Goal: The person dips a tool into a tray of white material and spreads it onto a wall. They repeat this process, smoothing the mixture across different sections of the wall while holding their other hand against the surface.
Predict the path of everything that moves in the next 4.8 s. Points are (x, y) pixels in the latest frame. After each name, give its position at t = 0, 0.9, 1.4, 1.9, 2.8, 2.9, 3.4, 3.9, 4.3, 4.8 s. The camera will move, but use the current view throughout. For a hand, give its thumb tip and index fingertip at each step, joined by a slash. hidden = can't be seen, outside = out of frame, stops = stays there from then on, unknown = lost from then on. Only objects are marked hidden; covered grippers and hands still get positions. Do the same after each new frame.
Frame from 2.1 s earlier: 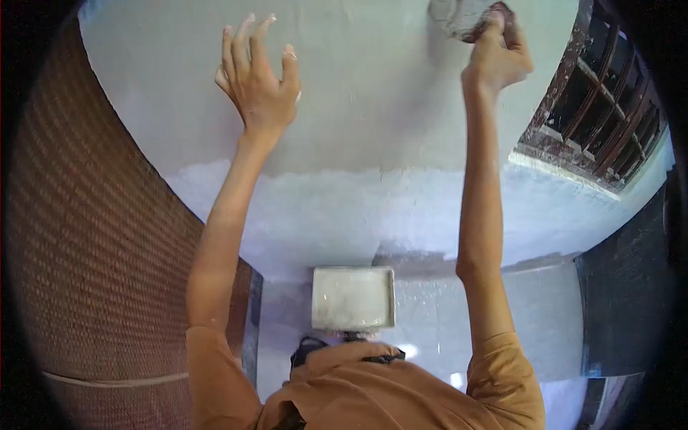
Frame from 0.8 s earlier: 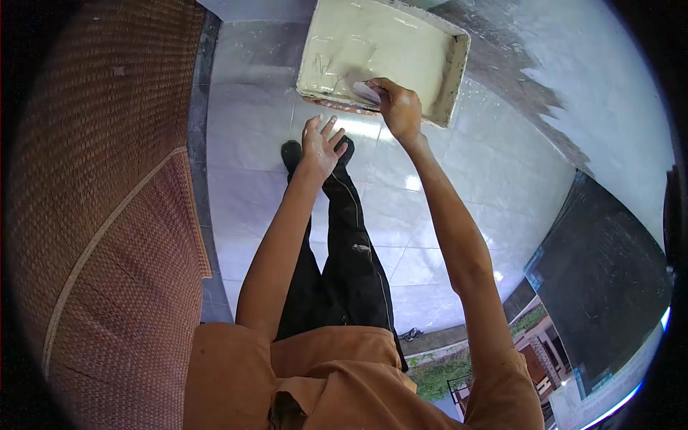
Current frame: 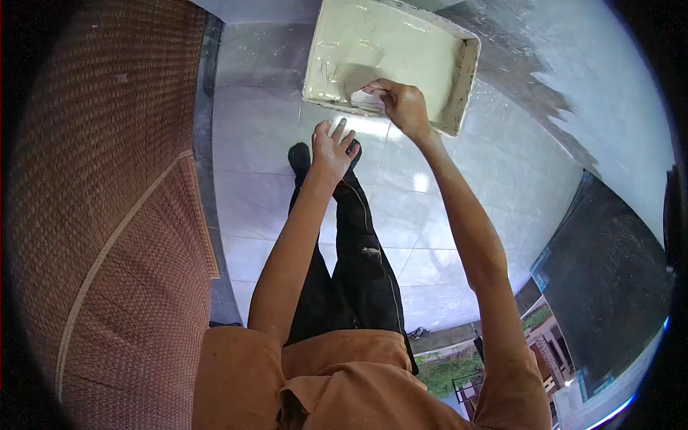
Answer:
flat putty scraper with red grip: (368, 99) (519, 42) hidden hidden hidden hidden hidden hidden hidden hidden
left hand: (324, 120)/(330, 119) (288, 10)/(297, 7) unknown
right hand: (380, 92)/(371, 85) (540, 85)/(529, 47) unknown

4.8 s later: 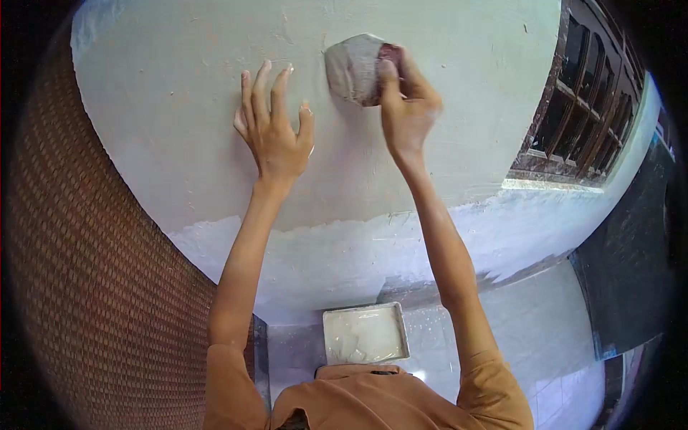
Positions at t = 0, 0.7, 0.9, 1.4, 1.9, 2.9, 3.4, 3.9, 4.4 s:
flat putty scraper with red grip: (362, 71) (405, 76) (428, 82) (466, 65) (431, 61) (393, 78) (449, 73) (469, 72) (447, 74)
right hand: (388, 64)/(396, 53) (431, 74)/(440, 62) (452, 82)/(458, 71) (474, 61)/(485, 53) (459, 65)/(465, 55) (419, 80)/(426, 67) (471, 78)/(479, 66) (493, 76)/(501, 68) (467, 79)/(474, 66)

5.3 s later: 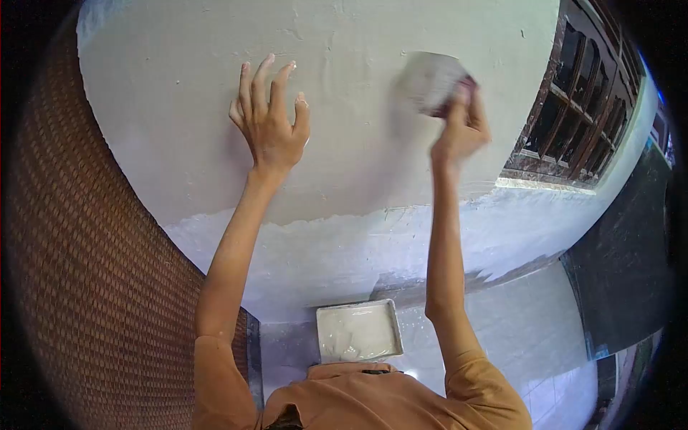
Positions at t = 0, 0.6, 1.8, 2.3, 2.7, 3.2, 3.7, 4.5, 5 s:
flat putty scraper with red grip: (437, 85) (369, 74) (362, 347) (355, 356) (359, 359) (373, 353) (375, 350) (380, 341) (392, 308)
right hand: (458, 89)/(463, 78) (394, 72)/(403, 57) (365, 343)/(362, 339) (360, 353)/(356, 351) (366, 356)/(359, 354) (376, 347)/(371, 347) (377, 345)/(374, 344) (385, 334)/(381, 331) (404, 313)/(400, 303)

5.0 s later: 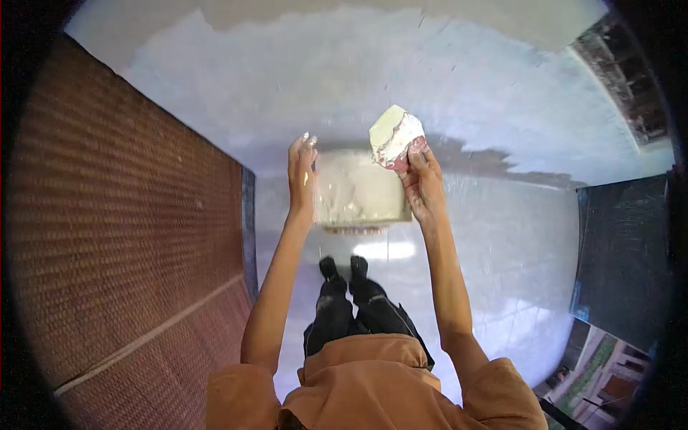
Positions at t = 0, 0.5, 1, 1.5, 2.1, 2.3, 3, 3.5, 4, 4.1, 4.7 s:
flat putty scraper with red grip: (397, 139) (405, 88) (405, 102) (351, 46) (328, 40) outside outside outside outside outside outside
left hand: (307, 146)/(304, 137) (207, 101)/(172, 57) (244, 130)/(204, 101) (251, 106)/(207, 84) (241, 36)/(214, 7) (245, 26)/outside (237, 16)/outside (243, 16)/outside (246, 13)/outside stops
right hand: (413, 148)/(409, 135) (440, 121)/(424, 88) (424, 136)/(419, 100) (339, 87)/(310, 72) (337, 72)/(309, 59) outside outside outside outside outside (459, 6)/outside

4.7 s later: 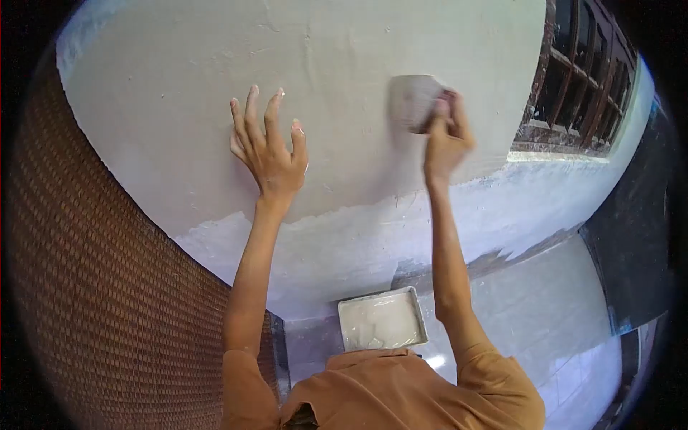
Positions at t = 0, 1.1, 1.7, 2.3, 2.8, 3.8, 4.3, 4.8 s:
flat putty scraper with red grip: (419, 104) (392, 66) (433, 83) (385, 107) (437, 109) (423, 85) (385, 94) (401, 97)
left hand: (296, 125)/(281, 91) (299, 115)/(284, 83) (296, 117)/(282, 84) (307, 112)/(291, 78) (312, 120)/(301, 87) (304, 121)/(292, 89) (313, 120)/(304, 87) (323, 119)/(312, 86)
right hand: (440, 103)/(446, 90) (408, 60)/(412, 48) (454, 85)/(460, 71) (408, 101)/(416, 89) (455, 112)/(462, 101) (445, 85)/(450, 72) (422, 89)/(427, 75) (433, 97)/(434, 84)

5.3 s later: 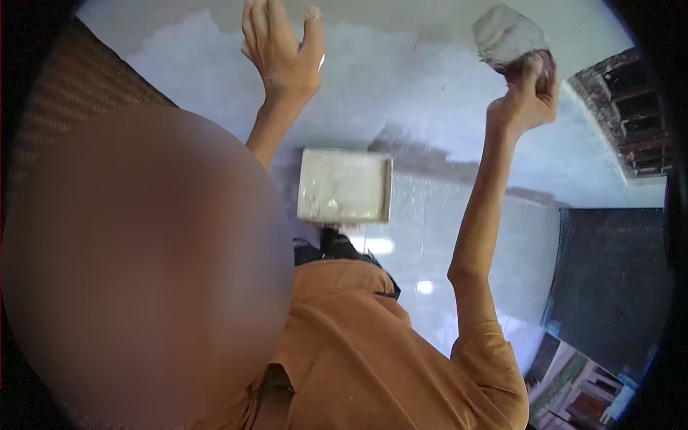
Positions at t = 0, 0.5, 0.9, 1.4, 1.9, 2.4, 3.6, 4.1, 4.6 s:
flat putty scraper with red grip: (512, 43) (364, 191) (343, 210) (337, 217) (345, 214) (369, 202) (568, 85) (559, 7) (520, 2)
left hand: (312, 16)/outside (308, 219)/(306, 217) (316, 228)/(320, 230) (318, 227)/(322, 230) (321, 232)/(324, 234) (321, 207)/(321, 206) (479, 14)/outside unknown
right hand: (536, 61)/(545, 55) (375, 188)/(374, 181) (348, 208)/(345, 204) (345, 216)/(340, 213) (347, 207)/(344, 203) (378, 197)/(373, 190) (574, 113)/(576, 96) (541, 29)/(550, 8) (503, 26)/(499, 4)

